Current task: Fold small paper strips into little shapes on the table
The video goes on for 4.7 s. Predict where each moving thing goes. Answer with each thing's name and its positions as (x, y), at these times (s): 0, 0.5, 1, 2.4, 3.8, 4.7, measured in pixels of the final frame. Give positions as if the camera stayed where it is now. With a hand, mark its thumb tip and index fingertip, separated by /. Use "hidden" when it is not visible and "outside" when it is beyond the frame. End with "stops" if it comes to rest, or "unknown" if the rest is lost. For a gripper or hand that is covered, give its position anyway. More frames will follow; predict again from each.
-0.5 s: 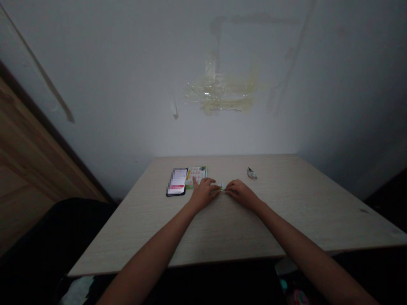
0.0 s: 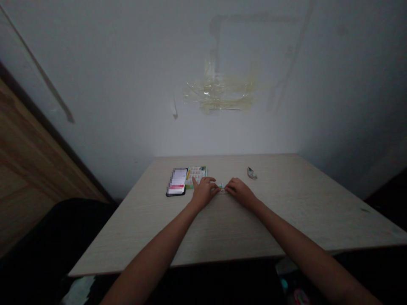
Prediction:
right hand: (225, 189)/(225, 190) (226, 186)/(227, 187) (225, 186)/(228, 187) (230, 184)/(228, 183) (227, 188)/(226, 186) (228, 184)/(224, 179)

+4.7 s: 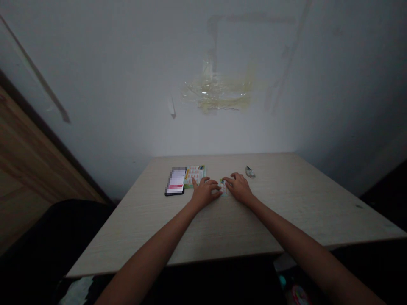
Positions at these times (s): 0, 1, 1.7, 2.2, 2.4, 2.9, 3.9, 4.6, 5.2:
right hand: (227, 183)/(223, 179) (225, 185)/(225, 185) (225, 189)/(224, 185) (225, 194)/(224, 185) (225, 197)/(224, 186) (227, 190)/(225, 190) (226, 183)/(223, 181) (226, 186)/(222, 180) (224, 188)/(225, 185)

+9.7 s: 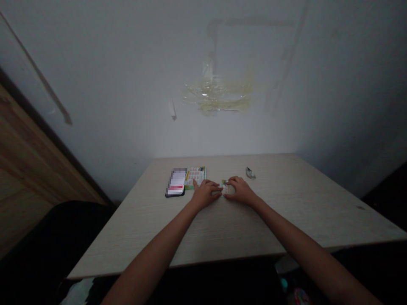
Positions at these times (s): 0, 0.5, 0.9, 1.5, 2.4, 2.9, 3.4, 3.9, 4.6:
right hand: (225, 196)/(226, 184) (226, 194)/(225, 187) (228, 188)/(226, 187) (228, 186)/(225, 179) (229, 188)/(230, 182) (230, 183)/(231, 183) (231, 188)/(229, 187) stops

